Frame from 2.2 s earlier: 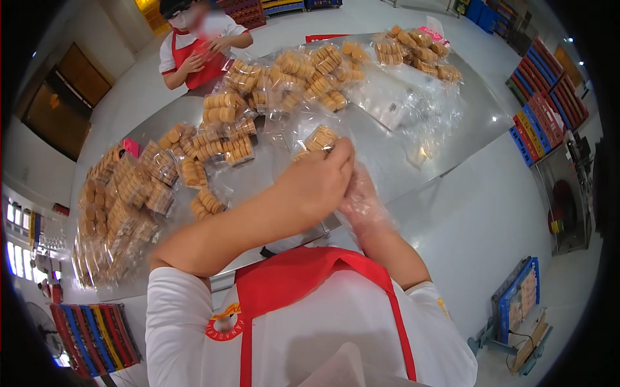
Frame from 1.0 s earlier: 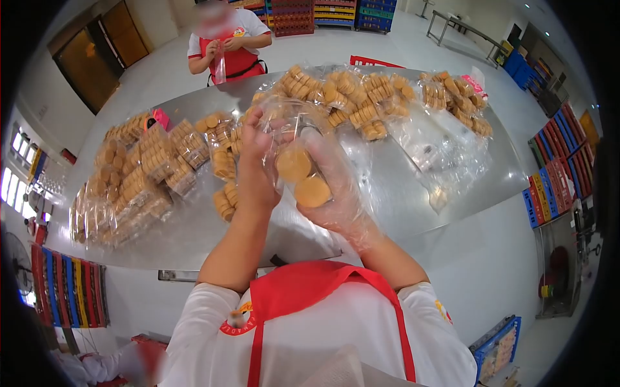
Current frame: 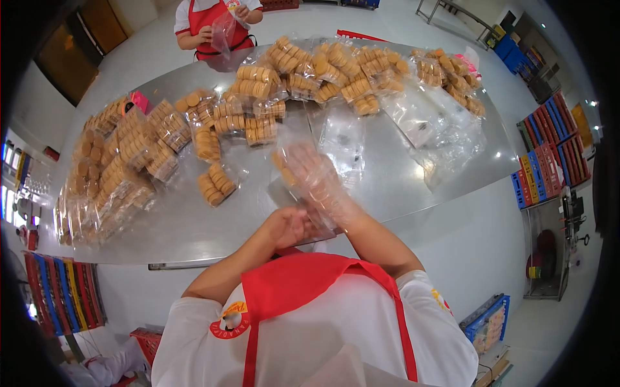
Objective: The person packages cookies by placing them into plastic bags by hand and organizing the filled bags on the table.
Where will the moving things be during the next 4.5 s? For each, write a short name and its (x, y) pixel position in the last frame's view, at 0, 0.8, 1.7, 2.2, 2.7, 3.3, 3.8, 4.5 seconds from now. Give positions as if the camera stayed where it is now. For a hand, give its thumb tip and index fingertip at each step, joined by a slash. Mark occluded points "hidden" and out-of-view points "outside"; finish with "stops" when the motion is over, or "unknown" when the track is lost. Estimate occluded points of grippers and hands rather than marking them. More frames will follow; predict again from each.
wrapped pack of round cookies: (291, 166) (281, 164) (274, 167) (282, 169) (290, 177) (285, 176) (378, 168) (389, 143)
clear plastic bag: (308, 184) (296, 183) (290, 164) (298, 177) (304, 192) (306, 183) (309, 142) (333, 188)
left hand: (300, 207)/(321, 207) (308, 210)/(313, 212) (247, 126)/(267, 114) (264, 149)/(283, 145) (301, 218)/(313, 220) (266, 150)/(268, 141) (251, 131)/(255, 129) (285, 150)/(288, 148)
right hand: (295, 173)/(283, 152) (283, 170)/(276, 151) (282, 174)/(271, 151) (286, 179)/(279, 153) (293, 189)/(281, 171) (295, 191)/(285, 168) (377, 186)/(384, 163) (332, 184)/(324, 159)

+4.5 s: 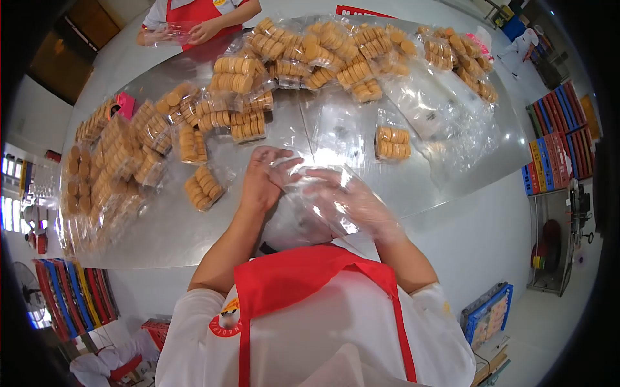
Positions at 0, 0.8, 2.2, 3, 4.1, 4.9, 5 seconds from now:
wrapped pack of round cookies: (392, 143) (392, 143) (336, 186) (310, 225) (297, 248) (300, 248) (303, 248)
clear plastic bag: (325, 198) (317, 191) (405, 149) stops
left hand: (271, 153)/(274, 149) (261, 156)/(264, 159) (335, 194)/(330, 166) (296, 199)/(294, 199) (284, 217)/(279, 221) (302, 256)/(290, 239) (302, 267)/(286, 239)
right hand: (321, 197)/(315, 163) (287, 200)/(283, 154) (358, 190)/(344, 159) (319, 197)/(313, 200) (309, 221)/(301, 220) (309, 241)/(305, 240) (309, 244)/(306, 238)

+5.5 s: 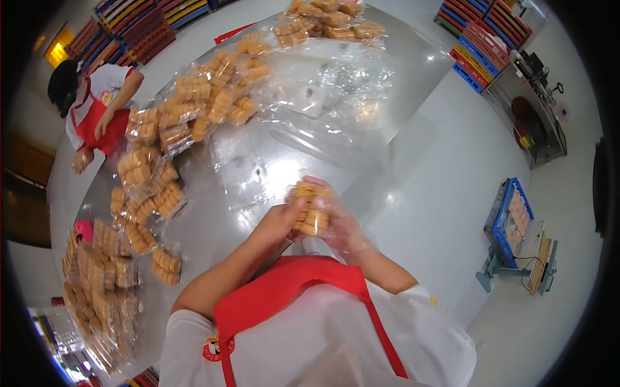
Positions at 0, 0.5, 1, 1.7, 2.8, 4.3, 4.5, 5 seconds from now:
wrapped pack of round cookies: (311, 208) (388, 191) (355, 107) (219, 245) (149, 269) (195, 221) stops
clear plastic bag: (315, 140) (295, 128) (275, 125) (199, 179) (171, 225) (227, 232) (220, 225) (218, 225)
left hand: (303, 201)/(306, 222) (353, 133)/(357, 127) (280, 129)/(291, 105) (187, 241)/(186, 180) (110, 265)/(119, 215) (250, 261)/(257, 261) (248, 258)/(255, 259) (222, 166)/(214, 151)
right hand: (317, 201)/(305, 180) (398, 193)/(395, 174) (372, 125)/(356, 70) (238, 250)/(182, 215) (152, 267)/(119, 262) (220, 241)/(213, 238) (205, 230)/(200, 226) (337, 223)/(329, 221)

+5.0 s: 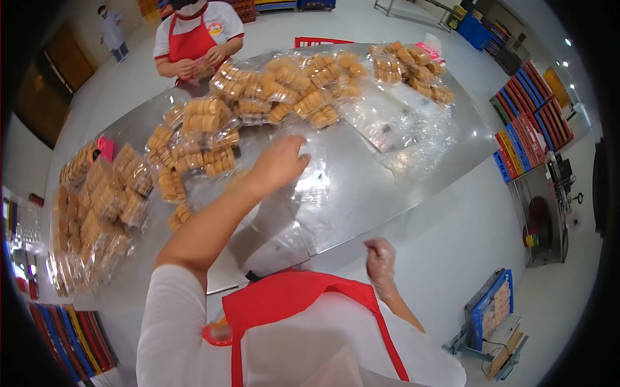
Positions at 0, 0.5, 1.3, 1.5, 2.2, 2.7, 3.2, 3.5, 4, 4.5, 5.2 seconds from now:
wrapped pack of round cookies: (325, 117) (325, 116) (267, 255) (259, 267) (260, 276) (257, 271) (349, 210) (349, 232) (346, 209) (312, 221) (262, 206)
clear plastic bag: hidden hidden hidden hidden hidden hidden (284, 178) (295, 180) (293, 173) (292, 179) (273, 222)
left hand: (305, 157)/(302, 140) (321, 106)/(329, 88) (237, 244)/(236, 233) (225, 253)/(228, 253) (232, 271)/(239, 262) (237, 265)/(243, 260) (303, 245)/(303, 224) (299, 252)/(306, 242) (277, 228)/(284, 211) (281, 235)/(295, 205) (317, 266)/(321, 238)
right hand: (372, 247)/(367, 243) (397, 257)/(391, 253) (255, 230)/(254, 232) (245, 242)/(244, 246) (252, 263)/(243, 262) (256, 280)/(242, 252) (350, 222)/(345, 182) (354, 238)/(345, 219) (339, 230)/(350, 190) (292, 234)/(302, 200) (260, 227)/(265, 203)

